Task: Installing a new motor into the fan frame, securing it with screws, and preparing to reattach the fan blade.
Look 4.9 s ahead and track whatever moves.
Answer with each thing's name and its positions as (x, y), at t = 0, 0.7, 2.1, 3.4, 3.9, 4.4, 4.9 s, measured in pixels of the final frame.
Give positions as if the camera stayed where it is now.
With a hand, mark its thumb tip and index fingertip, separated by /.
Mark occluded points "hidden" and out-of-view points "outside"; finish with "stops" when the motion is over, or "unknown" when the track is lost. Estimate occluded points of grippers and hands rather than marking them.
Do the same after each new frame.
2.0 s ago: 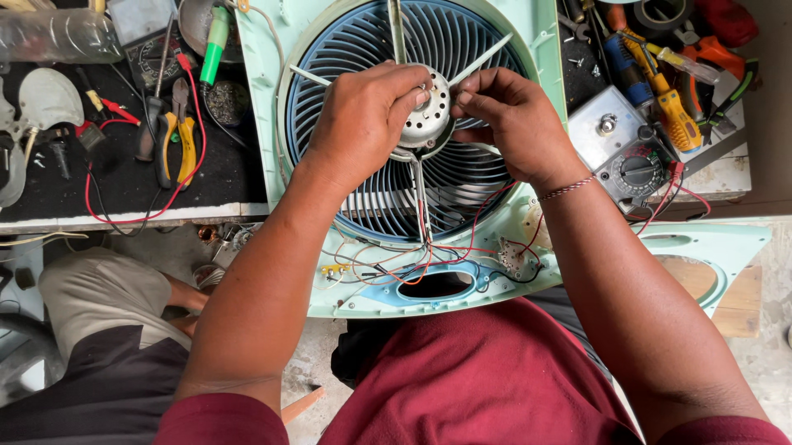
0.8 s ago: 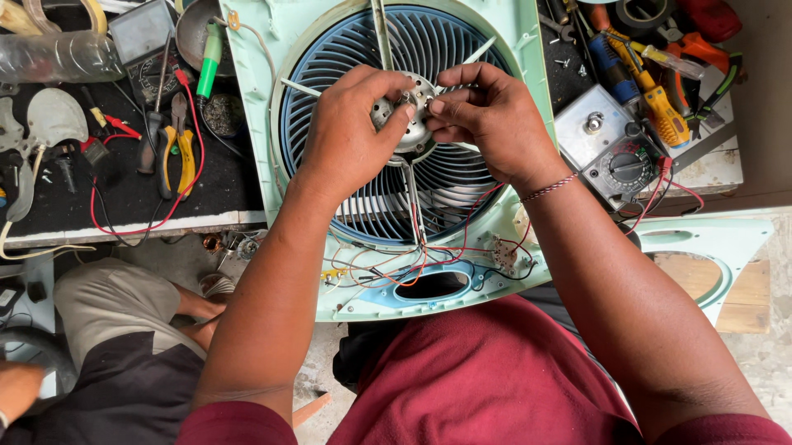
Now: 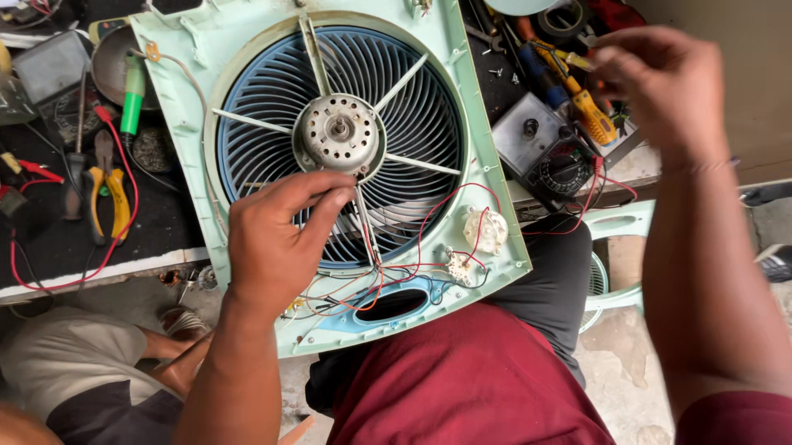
orange-handled long-nose pliers: (609, 56) (609, 56) hidden (661, 32) (580, 225) (542, 224) (521, 226)
green and black cutting pliers: (631, 92) (631, 92) (582, 109) (549, 108) stops
small metal shaft pin: (358, 182) (301, 244) (298, 254) (365, 233) (395, 215) (427, 196) (443, 200)
left hand: (343, 190)/(347, 181) (293, 247)/(294, 239) (287, 263)/(289, 254) (355, 238)/(357, 228) (399, 206)/(412, 196) (418, 210)/(426, 185) (430, 218)/(438, 192)
right hand: (599, 53)/(597, 45) (633, 53)/(630, 49) (583, 76)/(580, 54) (685, 51)/(685, 29) (582, 262)/(541, 202) (540, 246)/(531, 196) (539, 230)/(509, 185)

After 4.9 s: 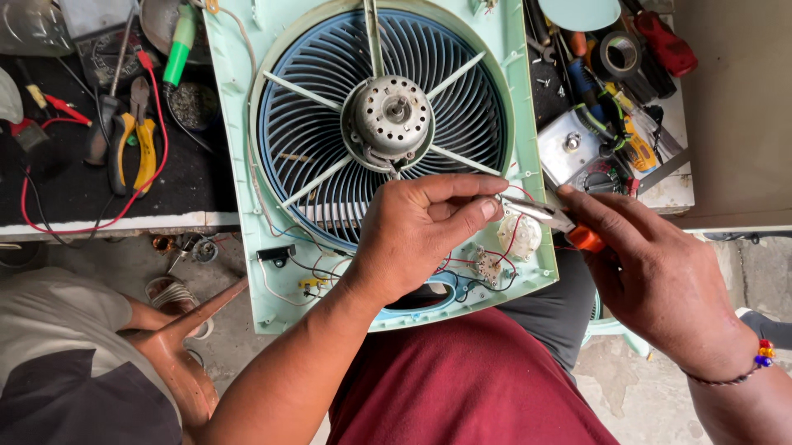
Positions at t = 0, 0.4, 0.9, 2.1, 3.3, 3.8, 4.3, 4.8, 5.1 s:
orange-handled long-nose pliers: (577, 232) (573, 234) (577, 221) (523, 166) (470, 152) stops
small metal shaft pin: (500, 197) (498, 195) (502, 185) hidden (409, 115) stops
left hand: (492, 210)/(503, 186) (492, 205)/(500, 183) (496, 196)/(504, 178) (388, 115)/(395, 92) (398, 102)/(390, 103) (397, 101)/(393, 103) (408, 100)/(402, 95) (407, 97)/(404, 91) (400, 109)/(411, 89)
right hand: (587, 240)/(566, 191) (582, 243)/(560, 192) (589, 233)/(569, 192) (512, 190)/(519, 160) (463, 166)/(463, 154) (458, 164)/(458, 146) stops

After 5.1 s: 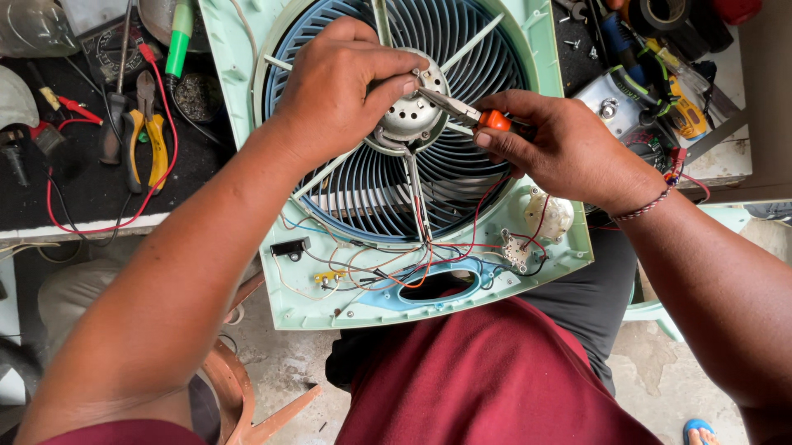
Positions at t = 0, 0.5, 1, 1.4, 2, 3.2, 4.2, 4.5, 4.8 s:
left hand: (412, 82)/(423, 59) (405, 91)/(429, 72) (408, 92)/(427, 82) (407, 90)/(428, 75) stops
right hand: (478, 139)/(474, 123) (479, 140)/(474, 118) (482, 136)/(477, 117) (483, 135)/(477, 115) (485, 140)/(474, 110) (488, 139)/(481, 109) stops

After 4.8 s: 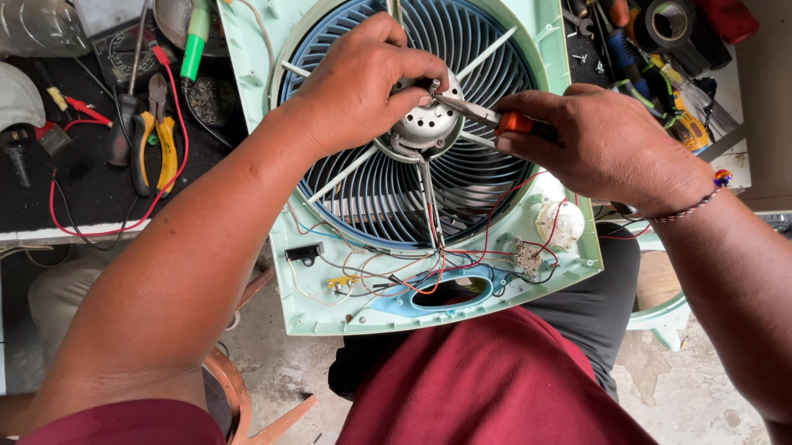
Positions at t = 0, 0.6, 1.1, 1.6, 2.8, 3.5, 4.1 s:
orange-handled long-nose pliers: (509, 122) (509, 124) (508, 123) (508, 124) (459, 167) (554, 171) (565, 185)
small metal shaft pin: (436, 94) (437, 92) (437, 91) (438, 92) hidden hidden (490, 147)
left hand: (425, 94)/(448, 80) (428, 90)/(452, 72) (431, 90)/(451, 74) (432, 90)/(450, 74) (449, 98)/(463, 84) (422, 103)/(453, 70) (490, 164)/(516, 121)
right hand: (501, 144)/(499, 111) (498, 149)/(483, 109) (499, 150)/(485, 108) (498, 149)/(486, 110) (457, 185)/(435, 152) (546, 193)/(529, 151) (560, 210)/(540, 158)

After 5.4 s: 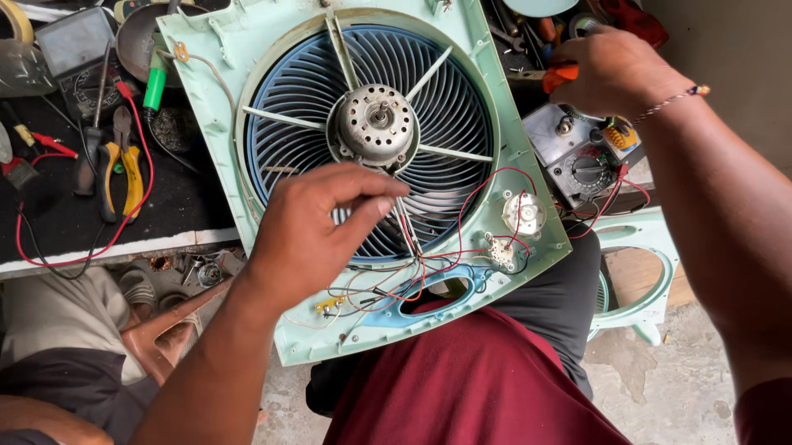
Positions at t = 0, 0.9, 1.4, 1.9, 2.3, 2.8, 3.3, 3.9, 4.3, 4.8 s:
green and black cutting pliers: (586, 113) (586, 113) (596, 117) (656, 112) (633, 149) (502, 219) (473, 175) (432, 152) (426, 154) (426, 154)
small metal shaft pin: (401, 195) (419, 255) (427, 261) (445, 251) (462, 210) (452, 217) (421, 163) (390, 108) stops
left hand: (392, 203)/(404, 187) (405, 258)/(410, 255) (414, 265)/(417, 257) (430, 251)/(433, 244) (451, 215)/(456, 205) (446, 223)/(443, 201) (373, 125)/(382, 99) (382, 116)/(384, 107) (384, 113)/(390, 99) (382, 113)/(391, 96)

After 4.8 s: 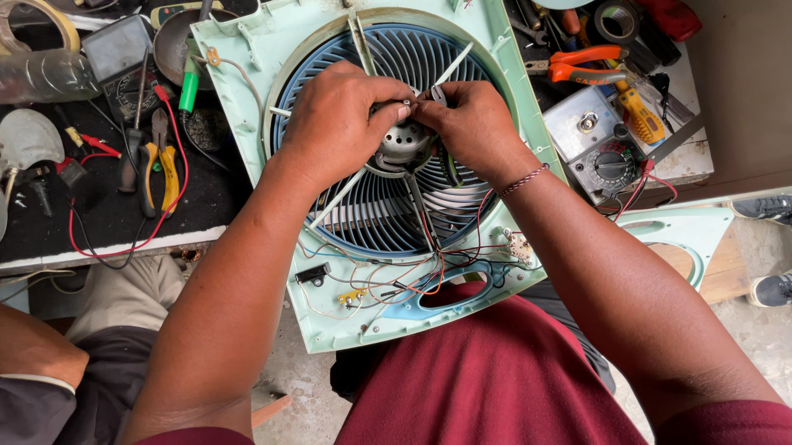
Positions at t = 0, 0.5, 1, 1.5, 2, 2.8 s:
green and black cutting pliers: (447, 148) (450, 149) (451, 152) (471, 156) (468, 162) (506, 143)
small metal shaft pin: (410, 103) (410, 105) (409, 105) (419, 111) (428, 118) (429, 97)
left hand: (405, 109)/(413, 92) (404, 108)/(411, 96) (403, 109)/(412, 94) (402, 112)/(425, 90) (426, 121)/(431, 103) (423, 95)/(425, 93)
right hand: (412, 106)/(427, 124) (407, 106)/(422, 123) (409, 107)/(424, 123) (438, 108)/(437, 117) (434, 117)/(431, 125) (491, 137)/(492, 103)

